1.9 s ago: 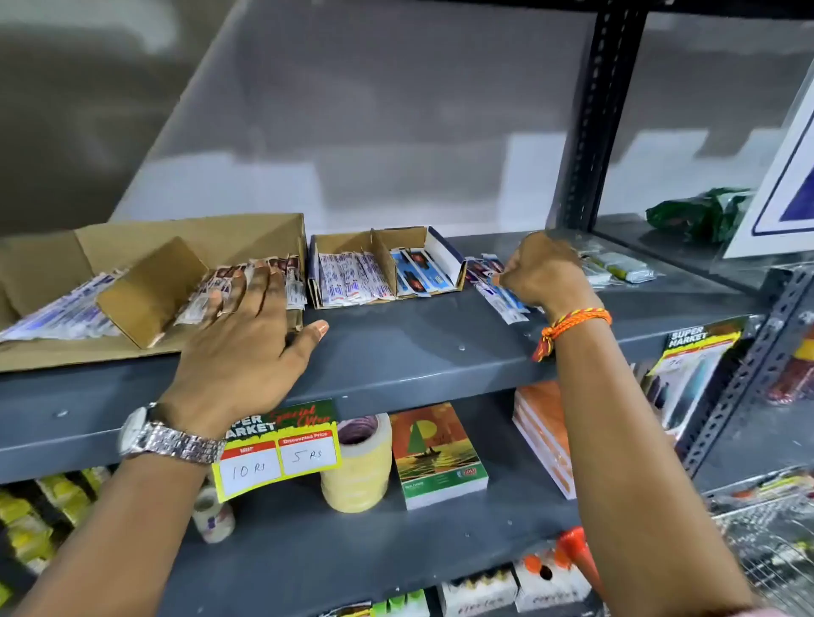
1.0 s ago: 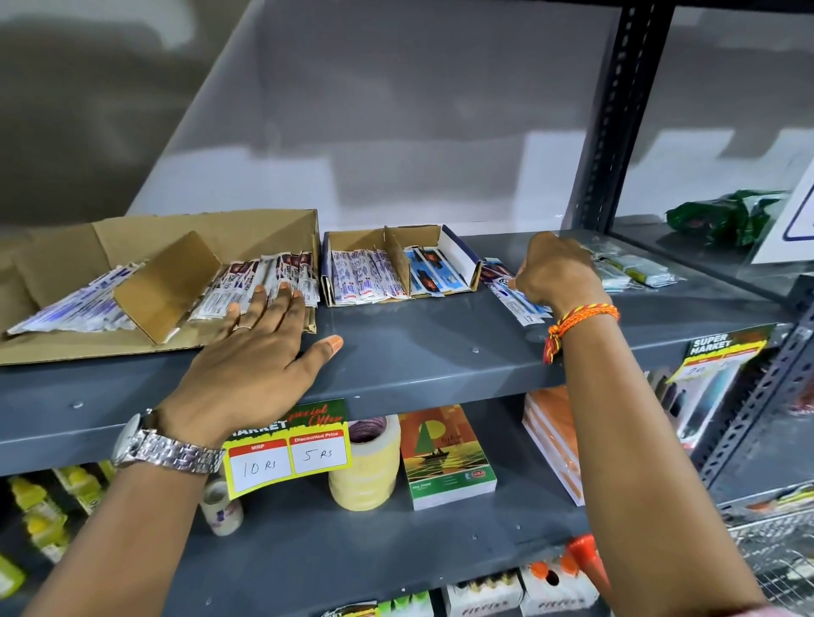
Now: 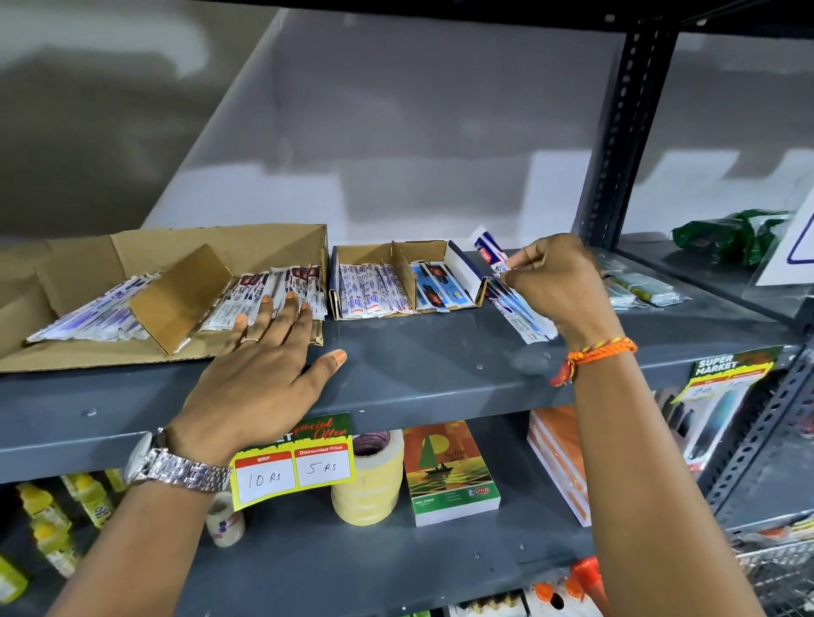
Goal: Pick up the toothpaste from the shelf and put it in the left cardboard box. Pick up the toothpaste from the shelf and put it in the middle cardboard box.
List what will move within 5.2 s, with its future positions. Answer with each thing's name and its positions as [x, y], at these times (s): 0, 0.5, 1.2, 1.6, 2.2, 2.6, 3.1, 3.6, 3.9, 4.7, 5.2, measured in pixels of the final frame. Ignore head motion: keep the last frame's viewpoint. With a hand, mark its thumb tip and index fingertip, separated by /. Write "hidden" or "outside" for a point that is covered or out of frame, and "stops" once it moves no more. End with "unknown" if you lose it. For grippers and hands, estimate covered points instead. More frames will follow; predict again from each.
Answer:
white and navy slim packet: [497, 261] [454, 277] [444, 235] [278, 265] [227, 304] hidden hidden hidden hidden hidden hidden
light blue slim packet: [524, 313] [524, 313] [524, 313] [524, 313] [524, 313] [524, 313] [524, 313] [524, 313] [500, 294] [506, 293] [498, 265]
left hand: [338, 349]/[311, 295] [336, 350]/[310, 295] [325, 357]/[292, 300] [253, 372]/[208, 304] [189, 366]/[126, 308] [196, 342]/[157, 301] [239, 329]/[164, 261] [264, 376]/[243, 311] [267, 378]/[245, 313] [274, 374]/[256, 310] [284, 372]/[268, 308]
right hand: [509, 277]/[507, 269] [448, 282]/[451, 272] [429, 236]/[431, 219] [275, 259]/[276, 246] [228, 300]/[233, 280] [289, 247]/[289, 235] [527, 302]/[542, 309] [523, 314]/[533, 304] [535, 309]/[535, 301] [534, 303]/[535, 292] [497, 282]/[500, 265]

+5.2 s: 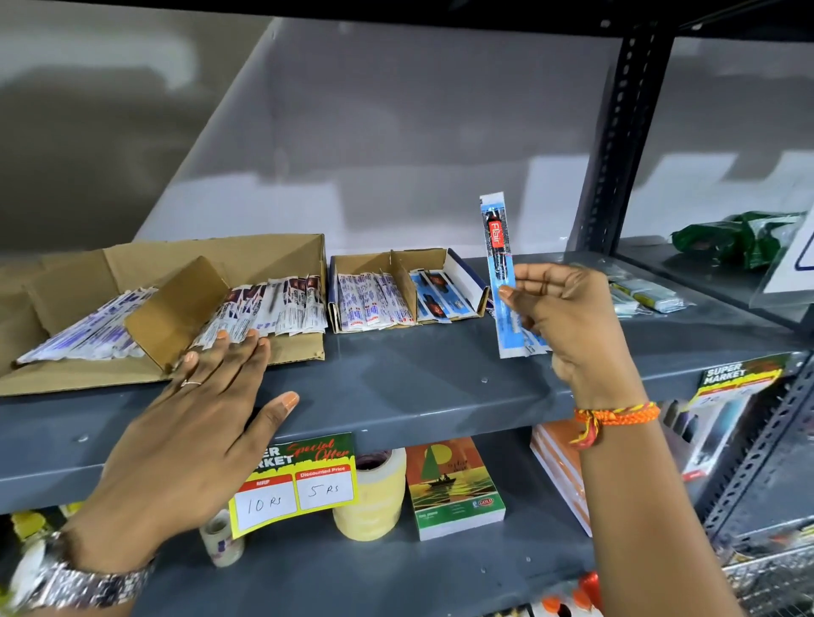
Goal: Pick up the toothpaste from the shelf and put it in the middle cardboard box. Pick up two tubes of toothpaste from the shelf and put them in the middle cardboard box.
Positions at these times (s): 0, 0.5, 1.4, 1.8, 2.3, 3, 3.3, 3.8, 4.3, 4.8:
light blue slim packet: [502, 276] [477, 264] [442, 292] [445, 293] [445, 293] [445, 293] [445, 293] [445, 293] hidden hidden
pair of light blue slim packets: hidden hidden hidden [511, 312] [511, 312] [510, 314] [507, 308] [515, 273] [430, 307] [439, 294]
right hand: [500, 292]/[503, 275] [478, 287]/[478, 271] [453, 269]/[443, 251] [491, 246]/[493, 234] [516, 318]/[539, 313] [534, 318]/[543, 305] [533, 316]/[541, 304] [521, 281]/[530, 274] [429, 323]/[439, 317] [440, 319]/[445, 317]

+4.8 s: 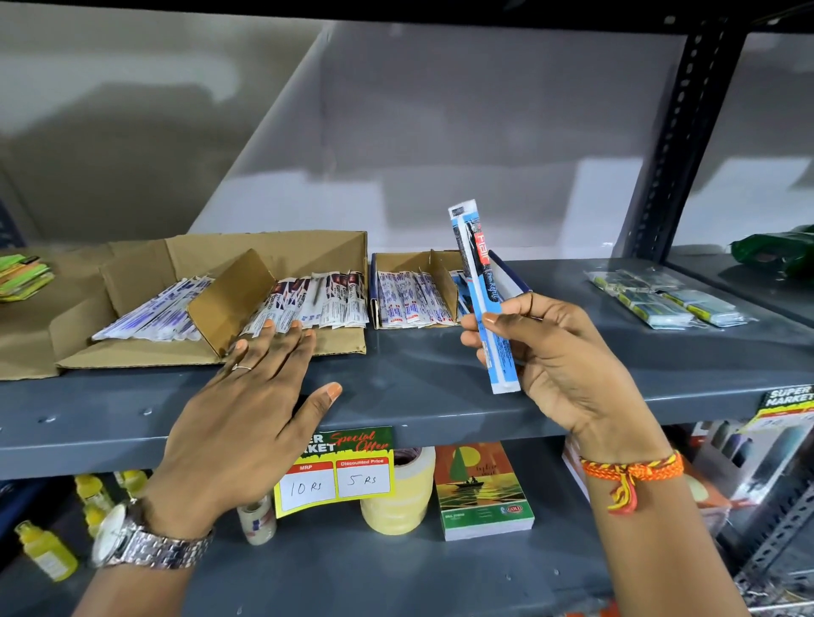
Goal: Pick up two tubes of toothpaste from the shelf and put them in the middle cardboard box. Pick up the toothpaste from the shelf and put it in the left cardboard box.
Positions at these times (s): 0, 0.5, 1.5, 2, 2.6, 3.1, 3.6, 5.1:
pair of light blue slim packets: [485, 296] [501, 296] [492, 296] [493, 299] [492, 302] [487, 295] stops
white and navy slim packet: [557, 337] [557, 337] [557, 337] [557, 337] [557, 337] [557, 337] [543, 324] [430, 311]
left hand: [328, 384]/[311, 319] [326, 386]/[310, 317] [327, 385]/[311, 315] [327, 384]/[312, 314] [328, 384]/[312, 314] [328, 384]/[311, 315] [329, 383]/[313, 321] [304, 374]/[277, 296]
right hand: [483, 321]/[490, 320] [500, 307]/[498, 301] [497, 285]/[494, 280] [493, 274]/[496, 275] [499, 279]/[487, 275] [554, 267]/[548, 274] [551, 326]/[581, 311] [430, 334]/[427, 319]

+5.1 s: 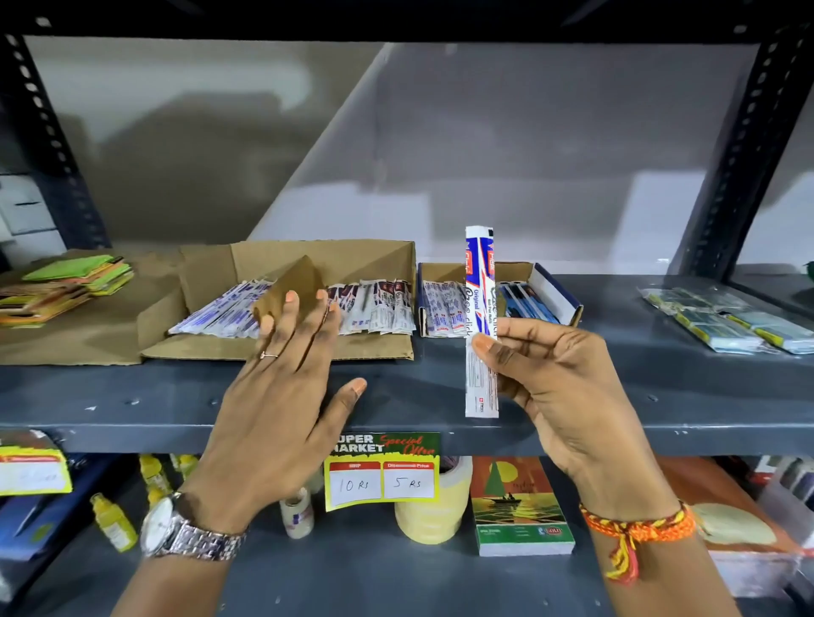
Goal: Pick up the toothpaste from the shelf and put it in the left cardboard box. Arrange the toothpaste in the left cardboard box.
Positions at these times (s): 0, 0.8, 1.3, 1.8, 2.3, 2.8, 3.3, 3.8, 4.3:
white and navy slim packet: [481, 322] [333, 298] [326, 308] [316, 319] [323, 309] stops
white and maroon slim packet: hidden hidden hidden hidden [369, 304] [351, 306] [352, 306] [362, 298] [352, 307]
left hand: [357, 376]/[334, 301] [298, 350]/[263, 312] [285, 344]/[263, 312] [281, 346]/[261, 303] [286, 349]/[265, 305] [289, 354]/[268, 312] stops
right hand: [481, 344]/[477, 330] [351, 299]/[347, 289] [328, 309]/[343, 300] [295, 341]/[311, 312] [364, 275]/[366, 273] [342, 322]/[366, 302] [356, 308]/[368, 293] [374, 297]/[375, 287] [363, 305]/[366, 303]

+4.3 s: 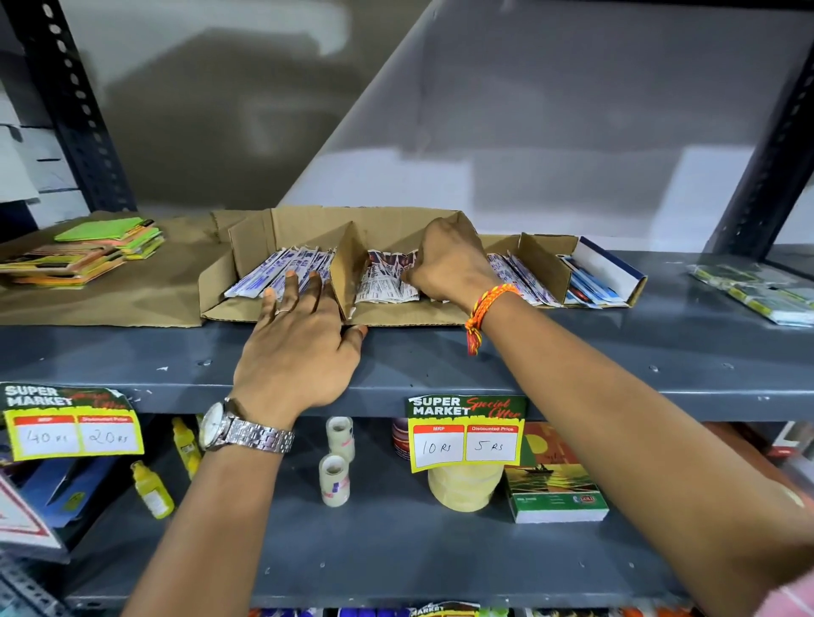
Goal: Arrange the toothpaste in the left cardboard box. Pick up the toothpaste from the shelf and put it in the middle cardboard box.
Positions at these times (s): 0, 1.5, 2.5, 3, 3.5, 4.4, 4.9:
light blue slim packet: hidden [613, 280] [603, 272] [613, 192] [575, 272] [599, 281] [590, 260]
left hand: [358, 318]/[328, 277] [427, 297]/[402, 278] [483, 328]/[446, 272] [484, 328]/[444, 272] [484, 326]/[444, 269] [485, 324]/[449, 262] [488, 326]/[451, 265]
right hand: [422, 272]/[425, 270] [656, 317]/[630, 295] [631, 279]/[616, 272] [675, 163]/[686, 150] [565, 233]/[562, 228] [585, 251]/[578, 264] [592, 285]/[602, 296]

